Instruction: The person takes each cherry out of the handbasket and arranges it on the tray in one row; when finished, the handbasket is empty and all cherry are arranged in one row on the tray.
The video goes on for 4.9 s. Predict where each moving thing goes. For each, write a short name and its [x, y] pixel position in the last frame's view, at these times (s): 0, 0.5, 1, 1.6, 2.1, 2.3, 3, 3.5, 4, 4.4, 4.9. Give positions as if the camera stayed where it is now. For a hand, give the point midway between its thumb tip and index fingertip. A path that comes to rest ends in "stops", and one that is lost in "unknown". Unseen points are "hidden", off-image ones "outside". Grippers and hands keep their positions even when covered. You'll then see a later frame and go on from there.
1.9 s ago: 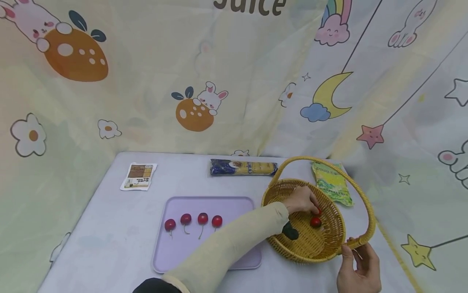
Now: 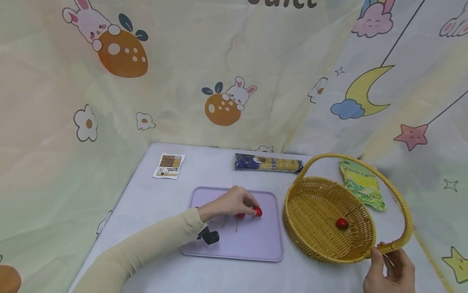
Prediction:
red cherry: [341, 223] [341, 223] [341, 223] [341, 223] [341, 223] [341, 223] [341, 223] [343, 223] [344, 222] [346, 222] [335, 209]
left hand: [260, 213] [258, 216] [263, 205] [315, 207] [344, 214] [350, 213] [350, 220] [351, 221] [355, 224] [353, 225] [341, 212]

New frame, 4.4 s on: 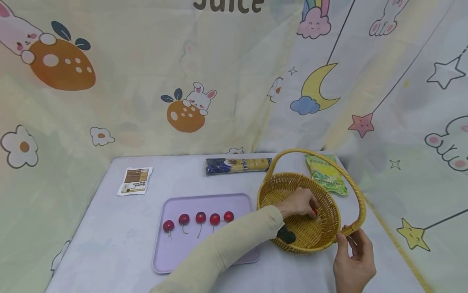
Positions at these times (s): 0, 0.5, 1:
red cherry: [314, 212] [302, 201] [262, 198]
left hand: [321, 214] [308, 203] [269, 200]

